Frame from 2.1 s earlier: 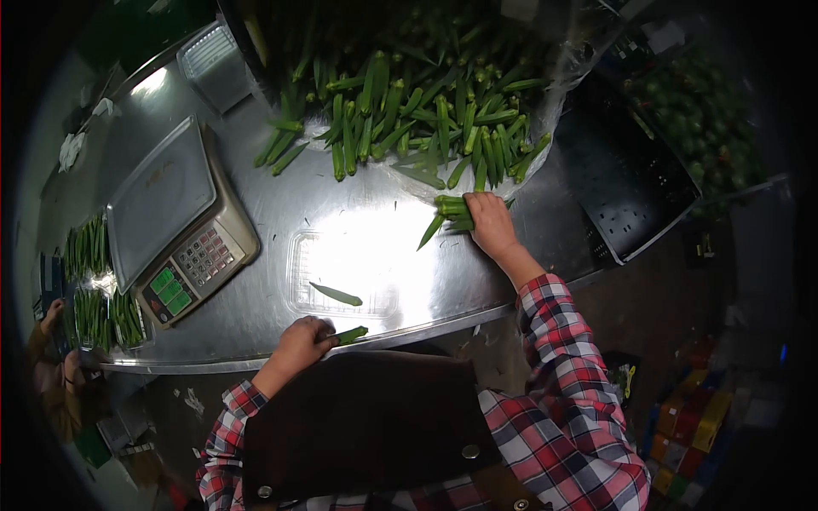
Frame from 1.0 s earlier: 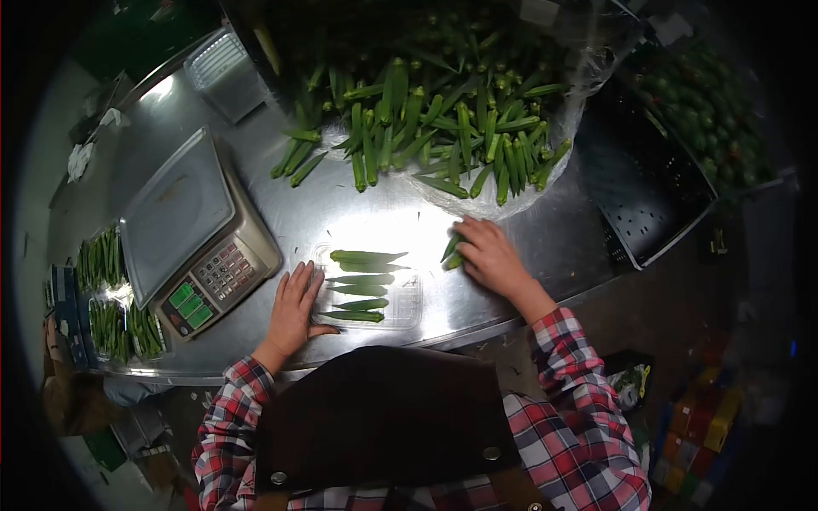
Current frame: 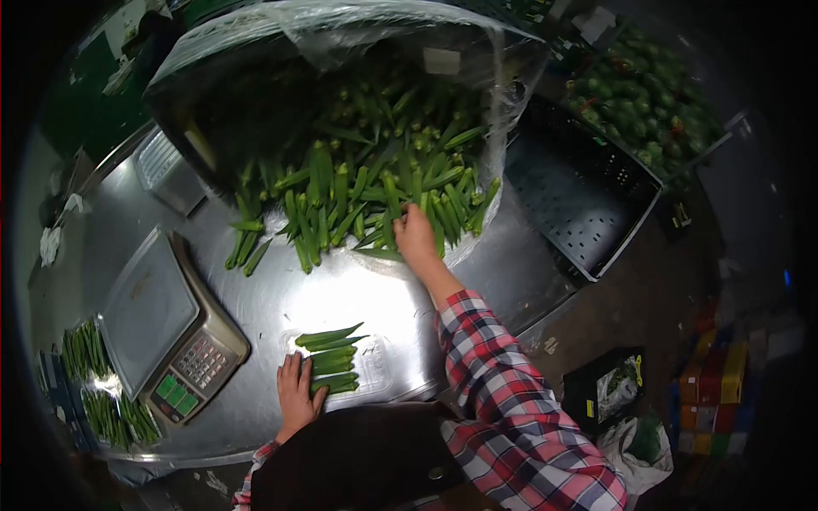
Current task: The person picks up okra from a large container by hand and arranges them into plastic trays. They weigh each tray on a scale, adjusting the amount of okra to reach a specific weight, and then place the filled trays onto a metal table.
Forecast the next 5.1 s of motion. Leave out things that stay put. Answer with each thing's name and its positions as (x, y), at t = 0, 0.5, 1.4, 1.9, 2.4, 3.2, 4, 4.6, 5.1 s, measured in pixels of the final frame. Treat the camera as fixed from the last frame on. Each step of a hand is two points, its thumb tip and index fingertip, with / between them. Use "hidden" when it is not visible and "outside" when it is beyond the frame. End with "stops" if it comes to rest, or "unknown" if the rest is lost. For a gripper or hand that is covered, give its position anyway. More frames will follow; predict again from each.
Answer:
clear plastic tray: (332, 360) (332, 360) (332, 360) (332, 360) (327, 361) (137, 329) stops
handful of okra: (412, 217) (444, 220) (349, 327) (331, 366) (328, 363) (142, 326) stops
long okra pod: hidden hidden hidden hidden hidden hidden hidden (164, 373) (282, 413)
left hand: (325, 390)/(308, 361) (325, 392)/(307, 360) (324, 395)/(283, 360) (323, 393)/(300, 349) (286, 380)/(269, 355) (126, 385)/(114, 370) (129, 393)/(118, 380) (145, 399)/(145, 387) (231, 432)/(240, 429)
right hand: (399, 223)/(405, 212) (433, 232)/(463, 195) (363, 348)/(346, 297) (360, 380)/(345, 366) (380, 353)/(379, 340) (176, 299)/(174, 284) (173, 314)/(170, 304) (186, 352)/(179, 339) (280, 410)/(283, 399)

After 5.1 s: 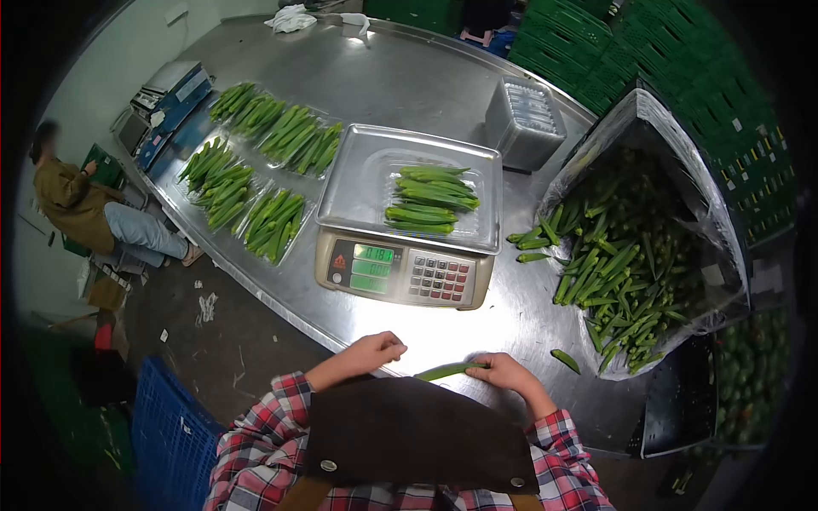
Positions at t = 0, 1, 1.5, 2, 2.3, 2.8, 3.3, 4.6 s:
clear plastic tray: (431, 199) (415, 191) (269, 149) (187, 155) (185, 165) (181, 139) hidden hidden
clear plastic tray: hidden hidden hidden hidden hidden (525, 118) (507, 237) (517, 379)
handful of okra: (431, 198) (415, 189) (270, 149) (187, 155) (185, 165) (181, 139) hidden hidden
long okra pod: (449, 370) (452, 344) (452, 344) (452, 344) (452, 344) (452, 344) (452, 344) hidden
handful of okra: hidden hidden hidden hidden hidden hidden (601, 286) (621, 288)
left hand: (403, 348)/(399, 349) (363, 202)/(362, 187) (236, 179)/(238, 167) (171, 173)/(167, 176) (174, 177)/(174, 180) (199, 147)/(194, 134) (453, 254)/(470, 241) (582, 297)/(572, 256)
right hand: (466, 372)/(468, 365) (477, 211)/(475, 212) (497, 134)/(506, 121) (527, 131)/(530, 125) (529, 132)/(531, 128) (541, 147)/(544, 144) (543, 336)/(557, 322) (614, 312)/(626, 323)

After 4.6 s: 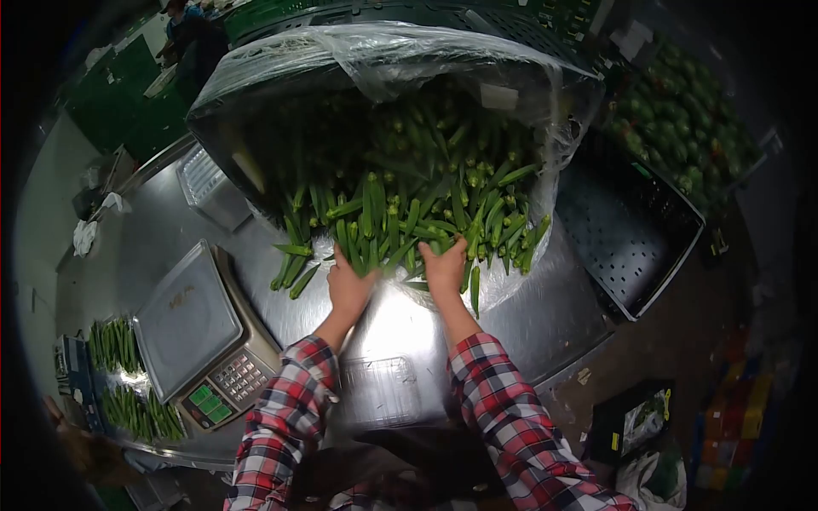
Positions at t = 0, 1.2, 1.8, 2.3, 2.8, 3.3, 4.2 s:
clear plastic tray: (380, 391) (380, 391) (380, 391) (380, 391) (380, 391) (380, 391) (352, 394)
handful of okra: (360, 250) (338, 431) (338, 431) (338, 431) (338, 431) (338, 431) (346, 429)
handful of okra: (438, 240) (356, 404) (373, 390) (373, 390) (373, 390) (373, 390) (353, 397)
pair of okra pods: hidden (363, 302) (359, 289) (337, 321) (360, 378) (360, 378) (343, 379)
okra pod: hidden (421, 301) (421, 301) (421, 301) (414, 299) (362, 365) (339, 362)
left hand: (375, 270)/(331, 246) (348, 439)/(328, 400) (367, 433)/(354, 394) (350, 418)/(319, 381) (364, 419)/(362, 407) (347, 405)/(343, 392) (325, 415)/(314, 400)
right hand: (428, 247)/(459, 239) (359, 408)/(328, 378) (356, 309)/(363, 281) (349, 342)/(340, 313) (421, 312)/(419, 296) (392, 367)/(386, 352) (407, 375)/(406, 370)

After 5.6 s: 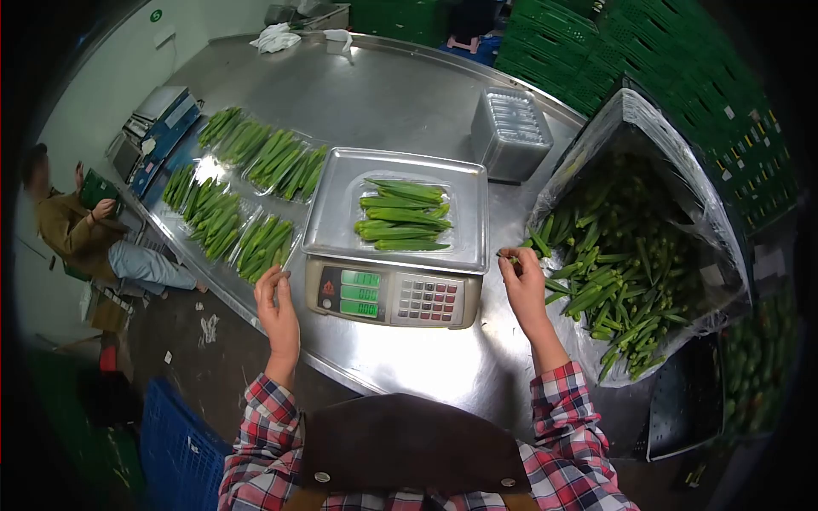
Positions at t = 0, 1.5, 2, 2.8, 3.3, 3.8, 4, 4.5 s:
short okra pod: hidden hidden (553, 282) (436, 199) (421, 200) (421, 200) (421, 200) hidden
left hand: (283, 281)/(288, 277) (369, 220)/(364, 203) (366, 225)/(368, 215) (369, 224)/(370, 211) (369, 226)/(368, 215) (304, 225)/(303, 224) (333, 223)/(331, 216) (373, 238)/(372, 220)
right hand: (501, 261)/(503, 255) (519, 296)/(516, 294) (534, 301)/(536, 300) (451, 212)/(453, 196) (488, 199)/(489, 187) (491, 220)/(492, 210) (457, 205)/(455, 194) (425, 205)/(425, 194)

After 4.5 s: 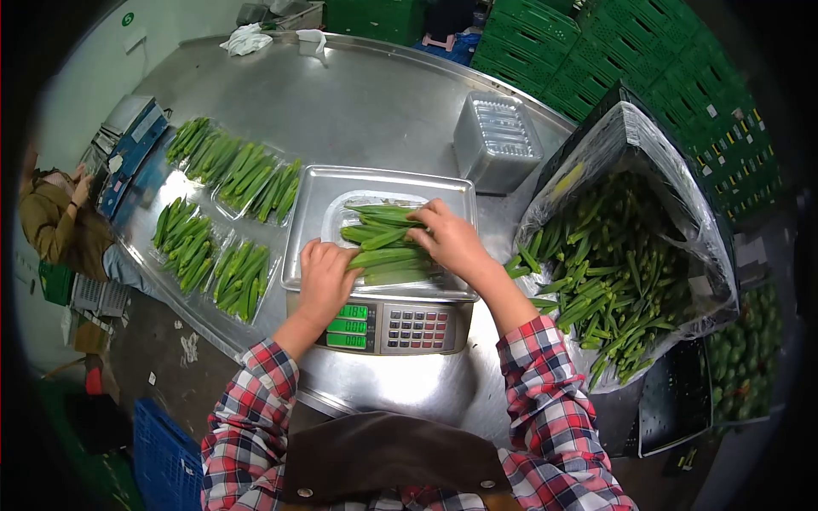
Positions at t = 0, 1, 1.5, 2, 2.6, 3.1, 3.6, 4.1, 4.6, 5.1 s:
okra pod: (390, 238) (479, 377) (688, 410) hidden hidden hidden hidden hidden hidden hidden
short okra pod: hidden hidden (561, 317) (550, 308) (465, 270) (388, 246) (465, 240) (484, 240) (520, 276) hidden
slender okra pod: hidden hidden hidden hidden hidden hidden hidden (348, 272) (505, 398) (505, 398)
left hand: (359, 272)/(357, 253) (460, 382)/(466, 376) (464, 452)/(466, 443) (428, 436)/(417, 429) (426, 426)/(423, 410) (399, 419)/(403, 407) (412, 427)/(417, 417) (363, 300)/(355, 283) (365, 251)/(382, 231) (335, 251)/(325, 220)
right hand: (414, 234)/(413, 221) (508, 392)/(499, 391) (640, 418)/(636, 415) (550, 316)/(548, 304) (476, 277)/(475, 259) (413, 249)/(407, 224) (481, 249)/(484, 227) (496, 257)/(501, 239) (508, 294)/(511, 283) (451, 254)/(453, 257)

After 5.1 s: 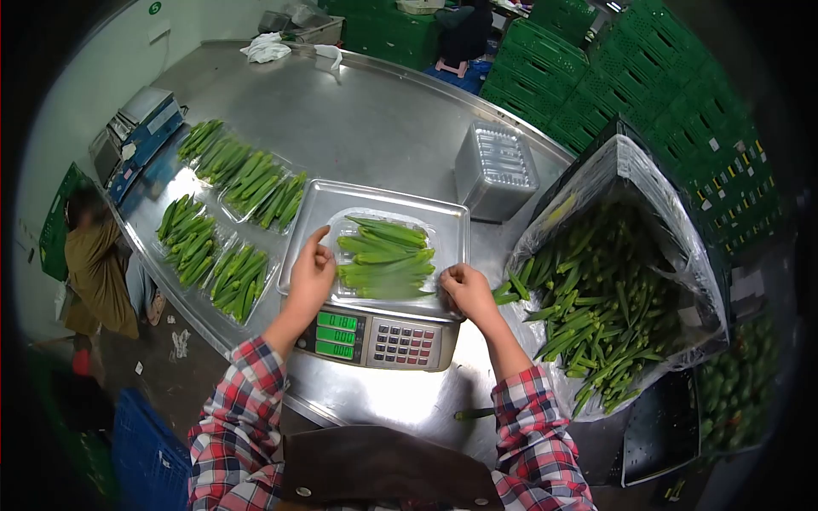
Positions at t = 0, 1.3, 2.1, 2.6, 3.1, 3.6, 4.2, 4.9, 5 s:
clear plastic tray: (386, 259) (364, 334) (375, 344) (443, 379) (439, 397) (410, 394) (394, 286) (389, 256) (389, 256)
slender okra pod: (474, 414) (474, 414) (474, 414) (489, 418) (498, 419) (518, 379) hidden hidden hidden
okra pod: hidden (380, 307) (404, 316) (587, 408) hidden hidden hidden hidden hidden
left hand: (332, 262)/(324, 231) (298, 327)/(309, 312) (311, 331)/(317, 314) (406, 356)/(408, 340) (386, 373)/(395, 359) (349, 378)/(360, 361) (332, 270)/(344, 271) (271, 260)/(269, 248) (269, 267)/(265, 255)
right hand: (442, 275)/(444, 278) (411, 320)/(420, 313) (444, 327)/(452, 331) (602, 425)/(595, 422) (495, 422)/(498, 407) (514, 392)/(520, 389) (458, 300)/(461, 278) (493, 284)/(494, 275) (492, 286)/(491, 278)

